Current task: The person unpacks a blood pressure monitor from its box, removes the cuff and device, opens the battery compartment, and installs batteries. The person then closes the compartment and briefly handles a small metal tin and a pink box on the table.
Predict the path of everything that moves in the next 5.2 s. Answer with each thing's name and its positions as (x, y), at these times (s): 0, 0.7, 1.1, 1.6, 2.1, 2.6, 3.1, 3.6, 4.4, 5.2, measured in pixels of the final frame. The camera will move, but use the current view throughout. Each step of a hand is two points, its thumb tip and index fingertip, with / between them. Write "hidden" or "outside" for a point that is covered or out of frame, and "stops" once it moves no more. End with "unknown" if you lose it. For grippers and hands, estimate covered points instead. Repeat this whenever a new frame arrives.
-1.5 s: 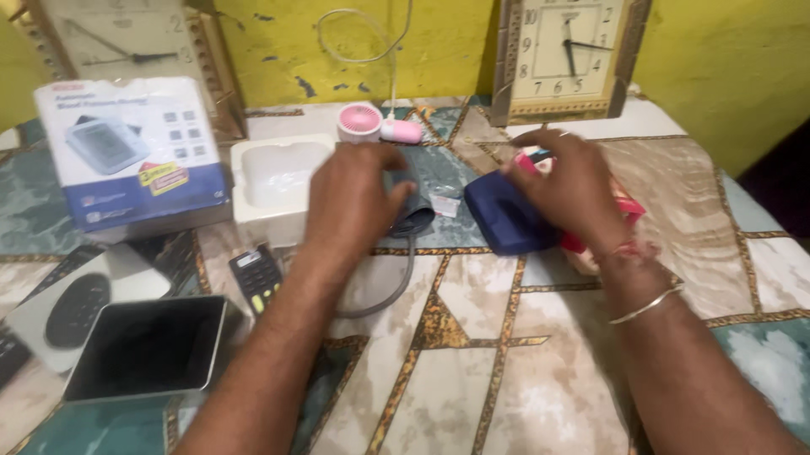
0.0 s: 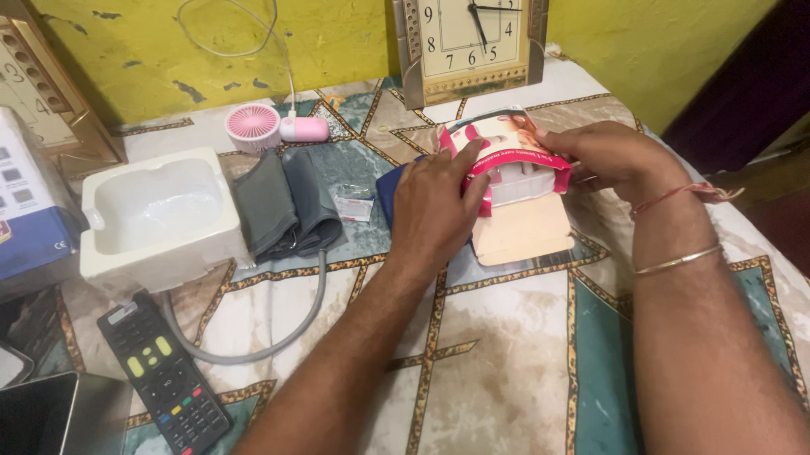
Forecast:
pink beauty massager box: (509, 164) (513, 159) (516, 154) (517, 153) (517, 143) (515, 147) (519, 156) (536, 153) (502, 149) (498, 159)
white plastic tray with massager kit: (519, 185) (522, 178) (523, 174) (528, 169) (518, 159) (521, 167) (523, 182) (507, 176) (485, 168) hidden
dark blue case: (405, 197) (405, 197) (405, 197) (405, 197) (405, 197) (405, 197) (405, 197) (419, 193) (378, 181) (378, 181)
left hand: (491, 176)/(475, 142) (480, 169)/(483, 131) (478, 172)/(471, 122) (497, 178)/(472, 126) (464, 177)/(482, 148) (489, 188)/(488, 162) (488, 193)/(493, 169) (483, 210)/(431, 134) (451, 185)/(449, 177) (455, 182)/(449, 193)
right hand: (546, 135)/(544, 155) (549, 124)/(545, 143) (556, 117)/(544, 135) (562, 118)/(554, 134) (557, 117)/(547, 135) (552, 120)/(543, 139) (553, 126)/(540, 146) (583, 141)/(556, 144) (551, 142)/(523, 140) (542, 177)/(508, 163)

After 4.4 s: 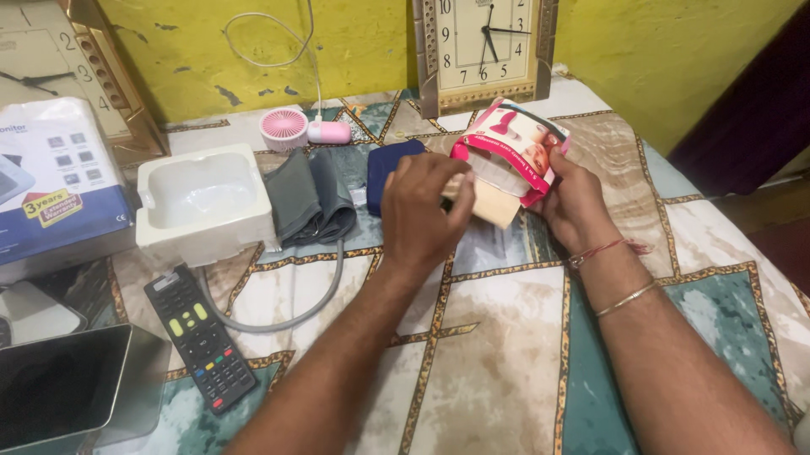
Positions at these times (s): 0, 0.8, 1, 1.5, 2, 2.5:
pink beauty massager box: (511, 152) (508, 159) (510, 164) (505, 159) (513, 159) (599, 154)
white plastic tray with massager kit: (495, 172) hidden hidden hidden (475, 192) (500, 189)
left hand: (465, 181)/(463, 174) (467, 181)/(461, 192) (466, 193)/(466, 211) (468, 185)/(459, 196) (469, 180)/(456, 205) (471, 195)/(448, 212)
right hand: (557, 149)/(531, 147) (547, 178)/(516, 166) (545, 189)/(518, 176) (559, 145)/(519, 153) (562, 146)/(542, 150) (642, 153)/(662, 154)

